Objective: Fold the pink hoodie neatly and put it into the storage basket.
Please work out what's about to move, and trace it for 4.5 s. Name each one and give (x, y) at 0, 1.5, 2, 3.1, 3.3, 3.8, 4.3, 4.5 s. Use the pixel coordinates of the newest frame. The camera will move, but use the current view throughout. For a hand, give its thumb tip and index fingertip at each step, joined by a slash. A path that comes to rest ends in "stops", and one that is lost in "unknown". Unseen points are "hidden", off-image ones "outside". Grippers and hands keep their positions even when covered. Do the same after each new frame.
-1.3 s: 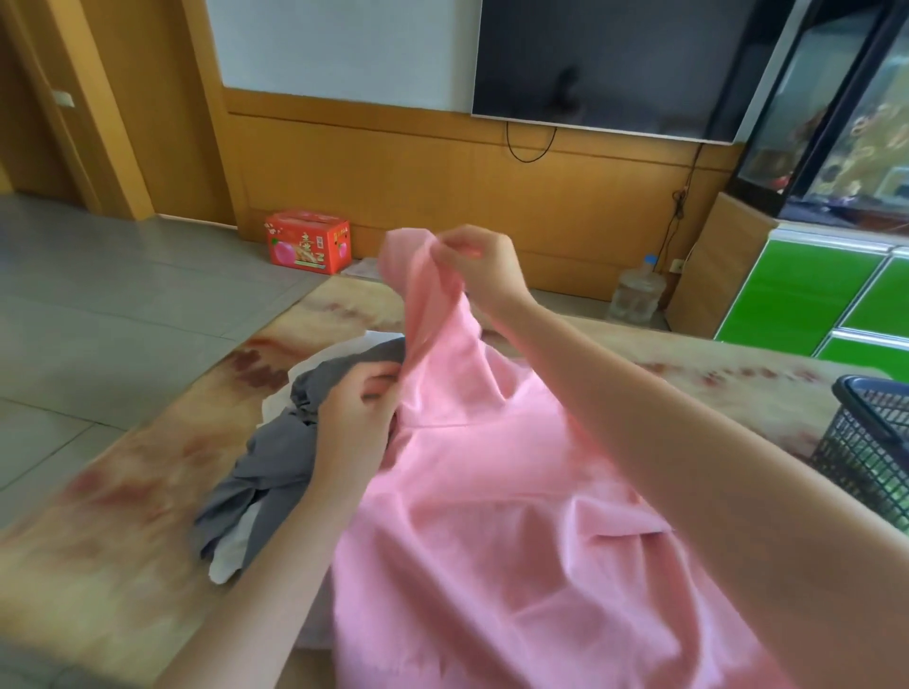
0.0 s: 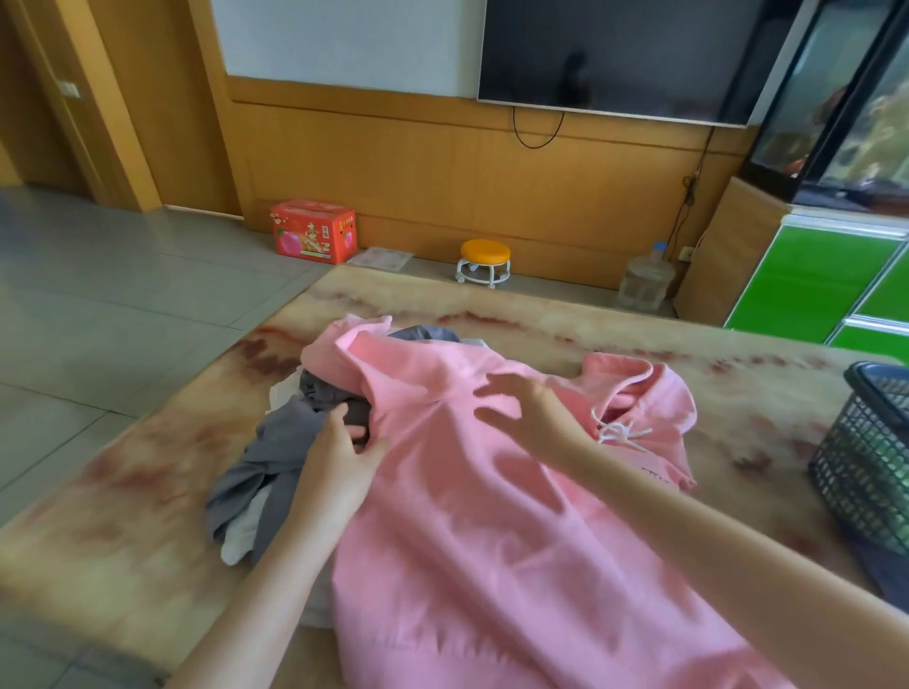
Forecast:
pink hoodie: (504, 483) (537, 530) (539, 571) (532, 558) (530, 547) (555, 585) (555, 596) (555, 600)
left hand: (391, 432)/(349, 398) (354, 587)/(343, 588) (311, 660)/(292, 624) (519, 641)/(550, 607) (524, 635)/(546, 603) (557, 671)/(567, 653) outside outside
right hand: (476, 415)/(475, 391) outside/(557, 657) outside outside outside outside outside outside

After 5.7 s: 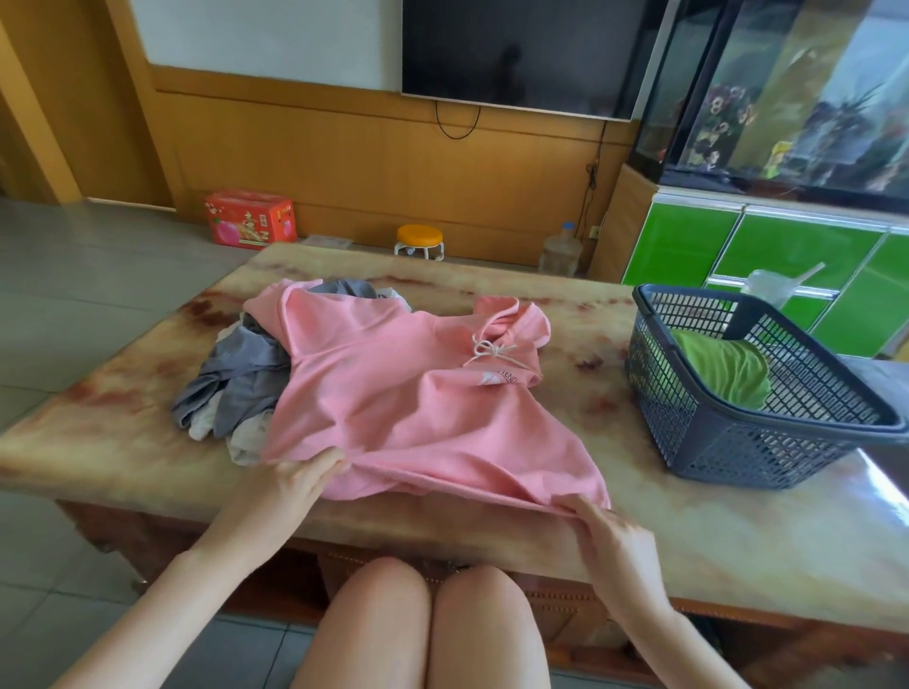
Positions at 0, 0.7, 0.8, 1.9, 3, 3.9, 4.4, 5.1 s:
pink hoodie: (409, 391) (413, 420) (413, 420) (414, 432) (418, 406) (405, 394) (405, 391) (410, 398)
left hand: (350, 455)/(337, 472) (295, 596)/(357, 517) (299, 580)/(345, 510) (354, 509)/(360, 499) (507, 383)/(505, 383) (453, 379)/(456, 363) (446, 380)/(460, 367) (451, 390)/(465, 375)
right hand: (574, 534)/(557, 507) (594, 550)/(579, 543) (605, 540)/(585, 526) (563, 533)/(557, 531) (556, 414)/(549, 406) (499, 371)/(499, 367) (517, 328)/(528, 345) (523, 402)/(518, 389)

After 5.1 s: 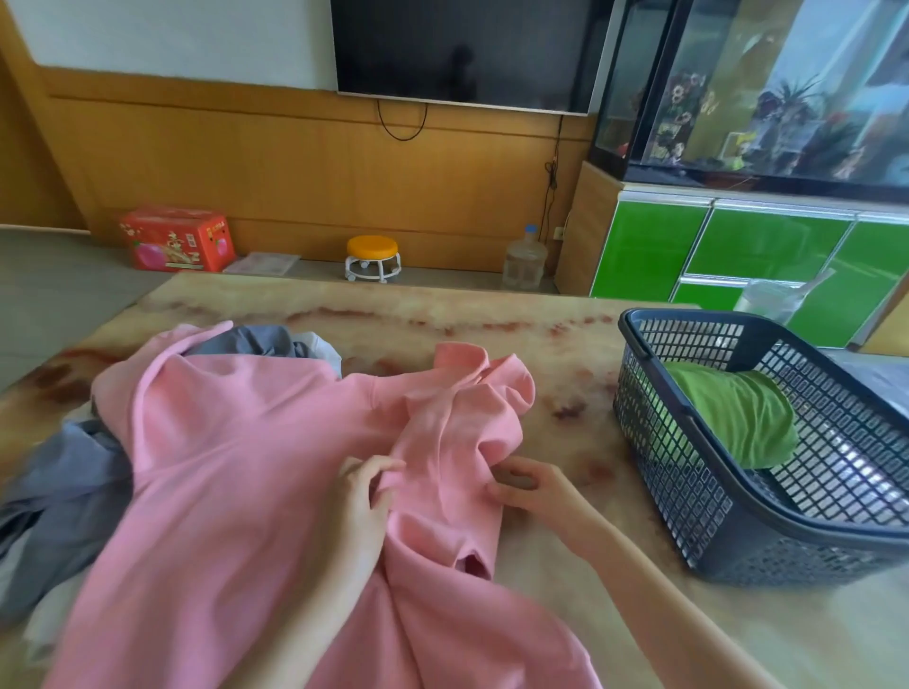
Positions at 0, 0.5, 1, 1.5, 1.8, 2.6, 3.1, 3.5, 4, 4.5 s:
pink hoodie: (327, 511) (323, 511) (327, 518) (330, 522) (334, 526) (346, 534) (361, 542) (350, 529) (378, 533) (381, 538)
left hand: (386, 492)/(405, 468) (500, 514)/(457, 467) (476, 476)/(468, 488) (511, 499)/(485, 460) (503, 493)/(498, 488) (571, 564)/(556, 548) (512, 540)/(522, 519) (495, 543)/(487, 502) (601, 571)/(570, 491) (520, 558)/(485, 555)
right hand: (489, 494)/(482, 471) (487, 436)/(490, 433) (552, 394)/(567, 395) (575, 502)/(560, 495) (595, 442)/(625, 451) (630, 515)/(632, 508) (613, 563)/(600, 521) (571, 472)/(560, 454) (584, 435)/(569, 403) (586, 521)/(606, 496)

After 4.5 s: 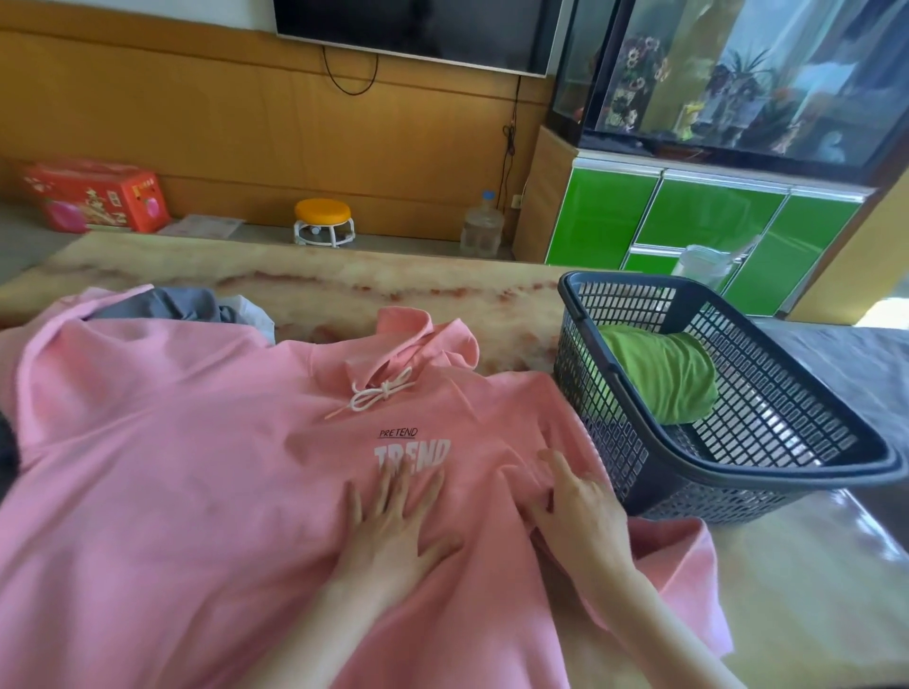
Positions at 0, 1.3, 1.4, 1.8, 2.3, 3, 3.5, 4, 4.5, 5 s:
pink hoodie: (313, 504) (319, 536) (319, 540) (323, 549) (329, 527) (343, 480) (351, 470) (340, 468) (333, 461) (314, 485)
left hand: (454, 516)/(424, 515) (488, 626)/(470, 520) (497, 647)/(472, 526) (459, 643)/(433, 513) (383, 548)/(363, 489) (359, 350)/(350, 324) (327, 329)/(322, 317) (393, 393)/(394, 352) (388, 397)/(401, 363) (324, 367)/(333, 377)
right hand: (517, 478)/(539, 454) (597, 619)/(575, 603) (623, 614)/(589, 605) (612, 632)/(626, 625) (474, 558)/(486, 505) (443, 385)/(464, 379) (455, 366)/(458, 366) (415, 270)/(438, 294) (374, 264)/(397, 276) (391, 491)/(362, 447)

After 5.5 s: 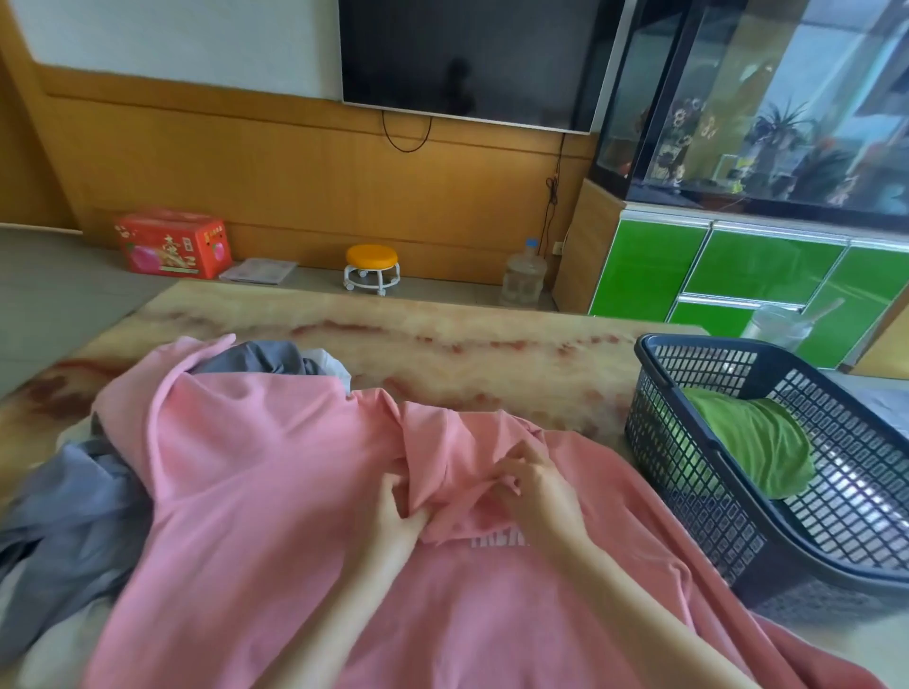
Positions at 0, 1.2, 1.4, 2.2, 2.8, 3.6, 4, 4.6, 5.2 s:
pink hoodie: (419, 561) (422, 590) (426, 600) (424, 599) (424, 601) (417, 623) (433, 649) (427, 658) (416, 637)
left hand: (450, 501)/(417, 490) (438, 572)/(433, 542) (446, 594)/(435, 550) (412, 627)/(392, 580) (433, 615)/(411, 575) (637, 620)/(627, 589) (696, 618)/(703, 617) (555, 577)/(560, 575) (415, 523)/(419, 508)
right hand: (502, 482)/(483, 472) (478, 475)/(491, 478) (469, 528)/(500, 516) (491, 605)/(479, 571) (481, 608)/(479, 547) (822, 677)/(819, 666) (879, 676)/(885, 670) (656, 688)/(631, 651) (583, 557)/(603, 570)

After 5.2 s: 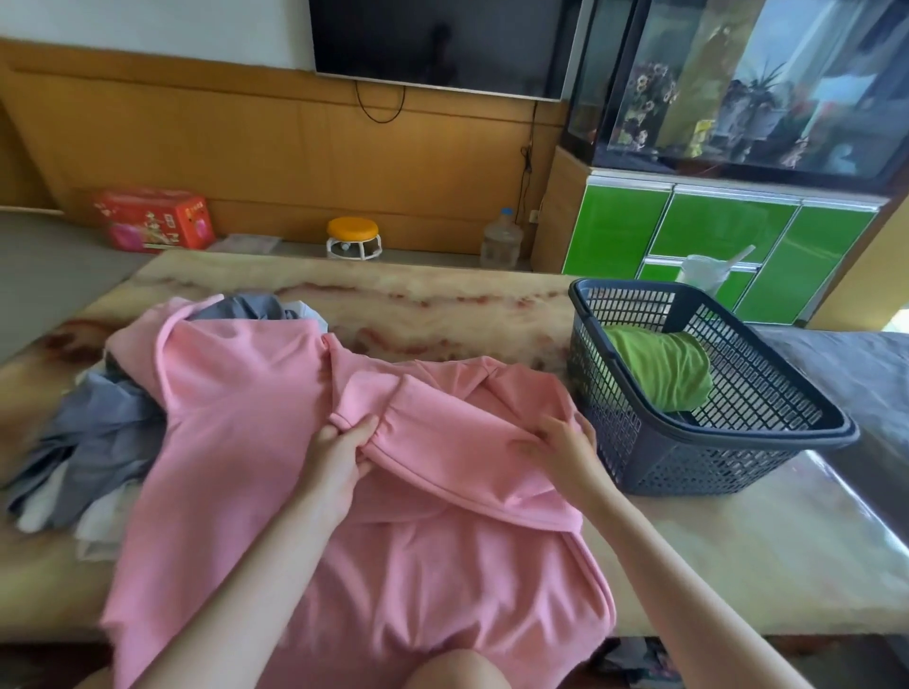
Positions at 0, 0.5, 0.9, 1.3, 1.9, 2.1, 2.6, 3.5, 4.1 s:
pink hoodie: (376, 497) (369, 494) (367, 495) (369, 492) (367, 491) (362, 485) (360, 486) (361, 486) (365, 473)
left hand: (375, 419)/(378, 407) (302, 425)/(279, 393) (282, 429)/(281, 376) (309, 401)/(292, 364) (320, 402)/(323, 370) (363, 405)/(355, 371) (383, 418)/(374, 380) (383, 428)/(363, 385) (175, 372)/(163, 343)
right hand: (507, 442)/(520, 448) (431, 449)/(434, 396) (453, 432)/(455, 394) (467, 431)/(478, 390) (472, 395)/(481, 352) (470, 447)/(482, 384) (526, 473)/(524, 429) (473, 428)/(493, 384) (297, 412)/(301, 372)

